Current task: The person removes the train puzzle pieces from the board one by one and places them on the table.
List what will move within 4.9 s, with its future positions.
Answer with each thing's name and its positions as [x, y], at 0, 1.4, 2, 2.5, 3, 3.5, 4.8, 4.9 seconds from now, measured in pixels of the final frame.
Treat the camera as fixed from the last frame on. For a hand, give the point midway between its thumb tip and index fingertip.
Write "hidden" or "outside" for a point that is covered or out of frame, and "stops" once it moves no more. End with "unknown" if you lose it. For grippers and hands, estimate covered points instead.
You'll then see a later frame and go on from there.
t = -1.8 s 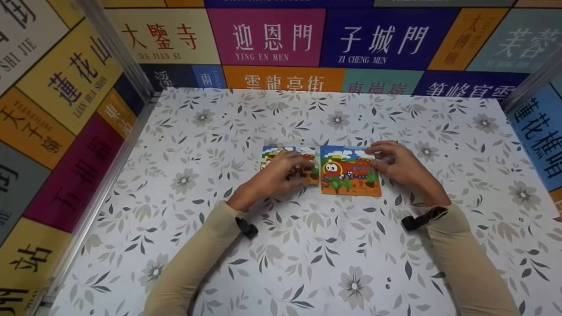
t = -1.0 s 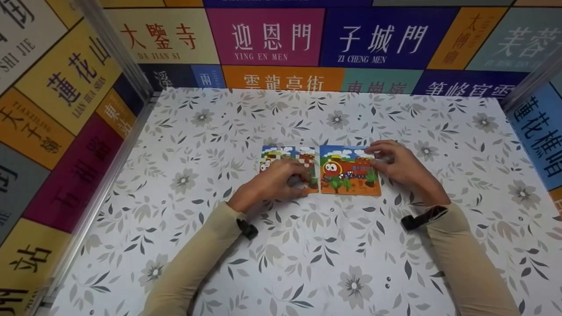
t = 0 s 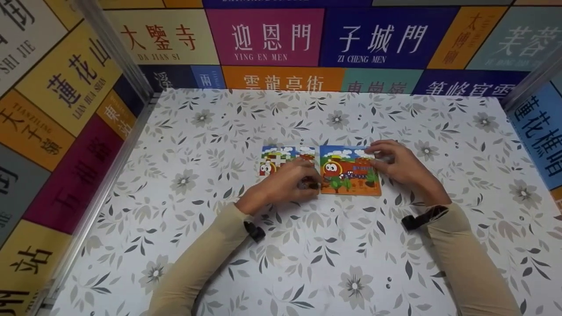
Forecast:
orange desert-ground puzzle piece: [312, 184] [338, 183] [346, 183] [348, 183] [352, 184] [353, 185] stops
left hand: [326, 184] [352, 178] [356, 180] [359, 176] [358, 177] [358, 178] [360, 174] [359, 172]

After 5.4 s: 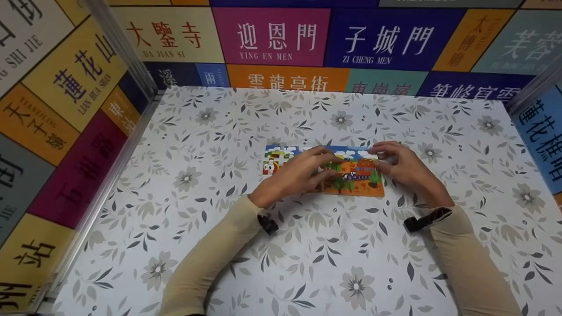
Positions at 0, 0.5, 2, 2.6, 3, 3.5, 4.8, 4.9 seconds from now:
green cactus puzzle piece: hidden hidden [287, 184] [293, 187] [281, 185] [287, 182] [337, 184] [338, 184]
left hand: [345, 165] [325, 162] [296, 181] [294, 187] [294, 186] [302, 184] [343, 180] [344, 179]

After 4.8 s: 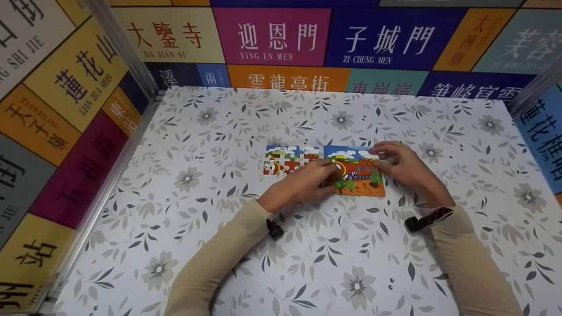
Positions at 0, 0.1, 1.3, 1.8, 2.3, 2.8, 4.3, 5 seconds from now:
left hand: [344, 180] [345, 179] [346, 183] [347, 182] [349, 177] [349, 182] [347, 187] [348, 169]

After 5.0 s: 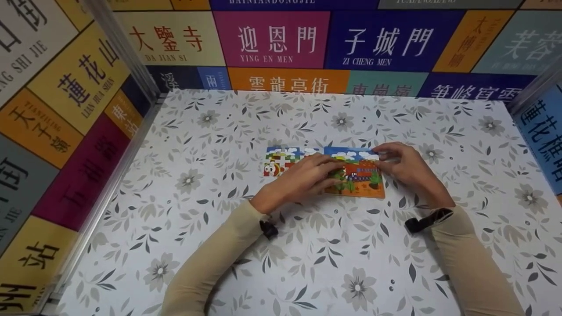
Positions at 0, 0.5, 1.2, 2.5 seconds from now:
left hand: [348, 170] [326, 159] [301, 170] [281, 181]

